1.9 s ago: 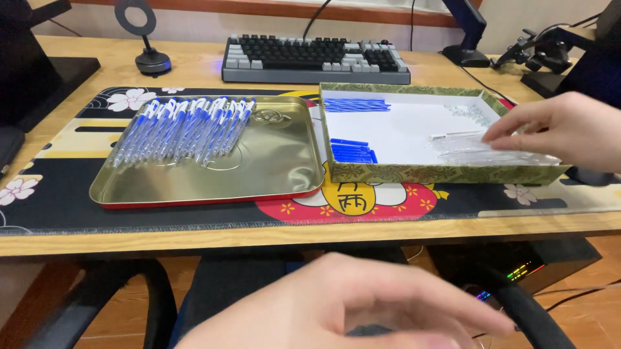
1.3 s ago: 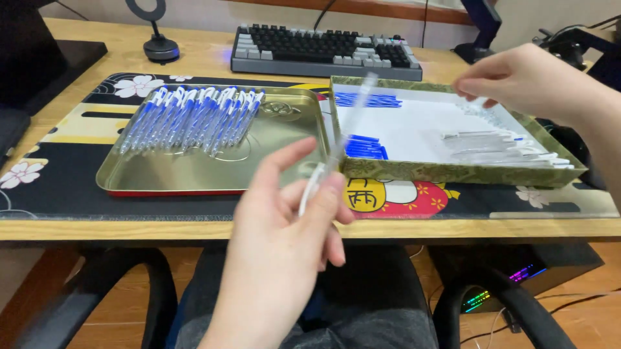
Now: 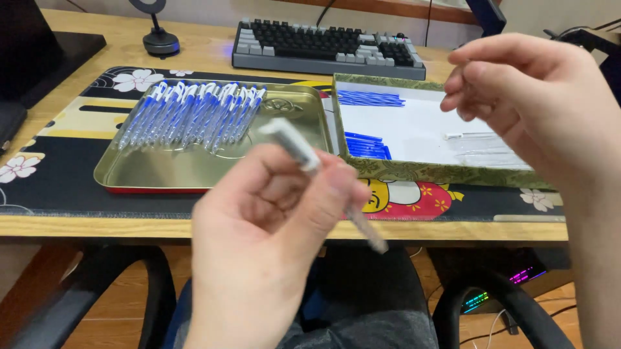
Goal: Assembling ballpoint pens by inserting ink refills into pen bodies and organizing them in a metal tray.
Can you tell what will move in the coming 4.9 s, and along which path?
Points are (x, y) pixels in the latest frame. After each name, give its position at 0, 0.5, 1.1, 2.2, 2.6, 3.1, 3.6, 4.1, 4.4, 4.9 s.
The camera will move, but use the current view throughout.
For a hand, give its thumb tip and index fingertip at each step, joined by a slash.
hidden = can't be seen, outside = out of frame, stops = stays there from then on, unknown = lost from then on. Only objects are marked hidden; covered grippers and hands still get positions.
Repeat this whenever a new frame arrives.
clear pen barrel with white clip: (330, 186) (357, 238) (342, 229) (310, 203) (314, 202) (324, 215) (332, 233) (320, 226) (307, 222) (318, 135)
thin blue ink refill: hidden hidden hidden hidden (424, 72) (469, 117) (441, 147) (400, 171) hidden hidden
left hand: (348, 178)/(344, 171) (390, 241)/(375, 230) (385, 224)/(368, 226) (346, 195)/(333, 200) (342, 200)/(352, 169) (361, 202)/(367, 181) (377, 214)/(389, 194) (370, 202)/(373, 192) (349, 196)/(354, 194) (352, 123)/(355, 131)
right hand: (467, 72)/(450, 64) (448, 202)/(438, 191) (401, 200)/(393, 186) (367, 104)/(374, 102) (427, 69)/(412, 50) (449, 131)/(424, 152) (434, 156)/(421, 142) (384, 182)/(365, 187) (411, 112)/(395, 128) (378, 137)/(376, 140)

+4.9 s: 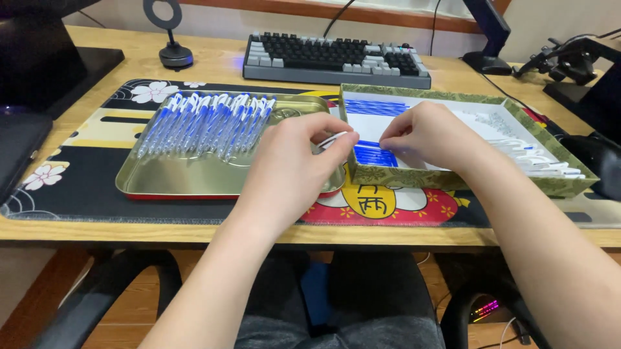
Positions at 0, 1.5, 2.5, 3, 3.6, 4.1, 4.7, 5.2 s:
clear pen barrel with white clip: (322, 144) (367, 176) (358, 184) (340, 180) (361, 174) (346, 174) (236, 104) (205, 114)
blue pen plunger: hidden (428, 148) (404, 163) (380, 159) (405, 165) (392, 167) (254, 75) hidden
left hand: (354, 133)/(357, 140) (400, 163)/(401, 160) (401, 174)/(403, 157) (382, 167)/(386, 153) (394, 175)/(379, 163) (382, 182)/(348, 178) (234, 105)/(240, 97) (193, 90)/(189, 96)
right hand: (381, 145)/(379, 148) (446, 137)/(433, 136) (411, 161)/(397, 155) (406, 163)/(387, 155) (486, 115)/(452, 102) (522, 107)/(494, 64) (566, 111)/(528, 91) (583, 99)/(569, 100)

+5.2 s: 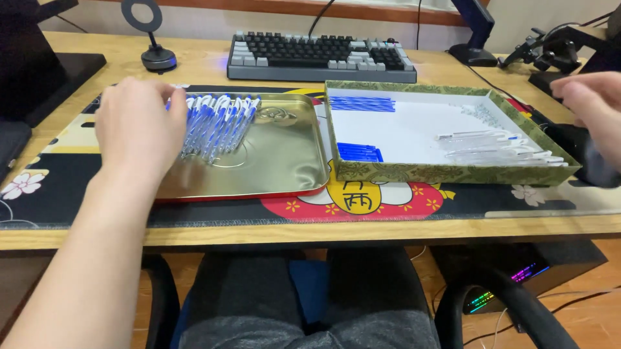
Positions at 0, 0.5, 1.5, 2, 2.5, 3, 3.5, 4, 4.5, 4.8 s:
clear pen barrel with white clip: (186, 112) (153, 123) stops
clear pen barrel with white clip: (471, 135) (471, 135) (560, 90) (578, 90) (370, 123) (340, 196) (347, 184) (353, 213) (342, 210) (336, 209)
small metal spring: hidden hidden hidden hidden hidden hidden hidden (416, 176) (405, 181) (395, 186)
left hand: (177, 89)/(174, 96) (394, 198)/(393, 201) (373, 176)/(371, 193) (372, 174)/(378, 183) (371, 95)/(389, 104) (368, 148)/(354, 202) (374, 159)/(383, 154) (402, 202)/(398, 197) (398, 199)/(395, 191) (385, 199)/(381, 194)
right hand: (565, 85)/(551, 86) (485, 121)/(488, 125) (564, 87)/(562, 99) (578, 87)/(577, 97) (404, 125)/(385, 139) (462, 103)/(474, 116) (438, 86)/(434, 91) (429, 174)/(423, 162) (411, 180)/(405, 175) (400, 186)/(395, 189)

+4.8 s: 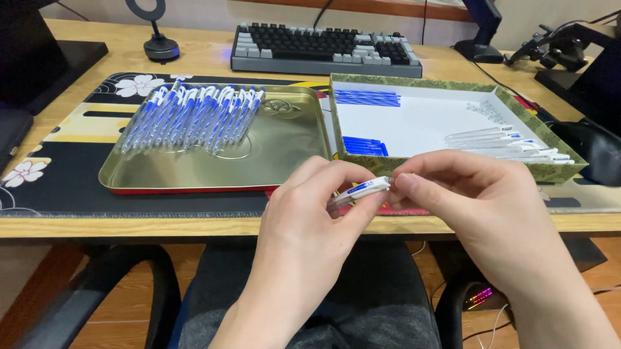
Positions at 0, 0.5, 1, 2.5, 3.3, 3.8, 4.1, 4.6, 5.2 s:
clear pen barrel with white clip: (333, 204) (323, 202) (312, 204) (338, 228) (309, 208) (309, 210) (308, 213) (323, 224) (322, 218)
blue pen plunger: hidden hidden hidden hidden hidden (401, 149) (417, 124) (384, 159) (369, 178)
left hand: (381, 195)/(378, 189) (369, 187)/(363, 182) (353, 176)/(351, 187) (384, 207)/(390, 199) (351, 172)/(356, 178) (350, 176)/(355, 183) (351, 177)/(354, 186) (369, 192)/(372, 194) (373, 187)/(373, 185)
right hand: (397, 182)/(392, 185) (376, 173)/(365, 160) (360, 103)/(361, 109) (444, 148)/(434, 132) (382, 143)/(387, 156) (395, 151)/(396, 154) (406, 118)/(402, 103) (399, 154)/(389, 132) (384, 172)/(373, 158)

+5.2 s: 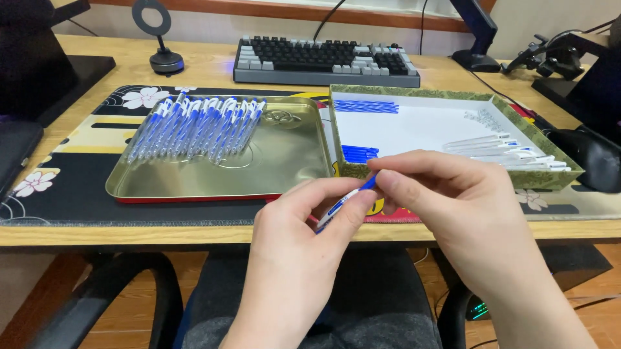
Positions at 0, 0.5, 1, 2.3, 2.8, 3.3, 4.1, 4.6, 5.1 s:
clear pen barrel with white clip: (321, 225) (317, 191) (318, 192) (325, 173) (322, 164) (175, 118) hidden hidden hidden
blue pen plunger: (367, 186) (366, 176) (366, 168) (375, 158) (369, 146) (191, 98) hidden hidden hidden
clear pen barrel with white clip: hidden hidden hidden hidden hidden hidden hidden (479, 153) (378, 70)
left hand: (370, 195)/(371, 193) (358, 187)/(352, 164) (343, 190)/(345, 170) (345, 174)/(349, 145) (341, 162)/(345, 139) (184, 109)/(183, 103) (182, 96)/(195, 99) (198, 90)/(210, 96) (336, 75)/(395, 115)
right hand: (381, 180)/(370, 167) (391, 188)/(371, 161) (387, 201)/(382, 148) (390, 203)/(390, 146) (413, 187)/(407, 144) (432, 179)/(425, 140) (449, 155)/(446, 160) (458, 141)/(459, 142) (419, 81)/(398, 63)

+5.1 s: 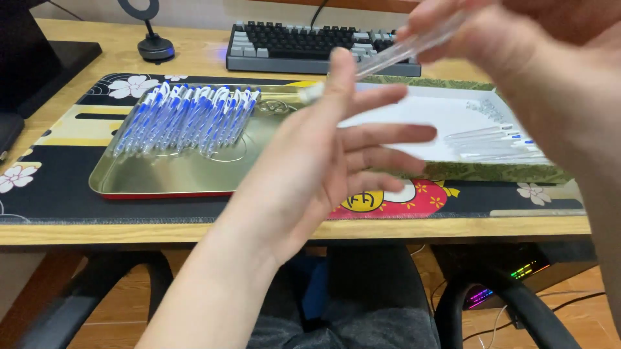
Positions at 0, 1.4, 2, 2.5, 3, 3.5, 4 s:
clear pen barrel with white clip: (388, 58) (332, 168) (341, 170) (313, 171) (300, 167) (289, 168) (322, 180)
thin blue ink refill: hidden hidden hidden hidden hidden (378, 69) (506, 67)
small metal spring: hidden (437, 87) (397, 129) hidden hidden hidden hidden
left hand: (343, 63)/(405, 108) (343, 159)/(362, 163) (363, 168)/(370, 156) (324, 169)/(335, 158) (313, 162)/(326, 154) (308, 157)/(316, 148) (350, 163)/(356, 159)
right hand: (434, 70)/(411, 50) (450, 70)/(446, 68) (397, 123)/(399, 120) (366, 95)/(368, 102) (368, 102)/(373, 105) (384, 81)/(380, 77) (483, 78)/(473, 78)

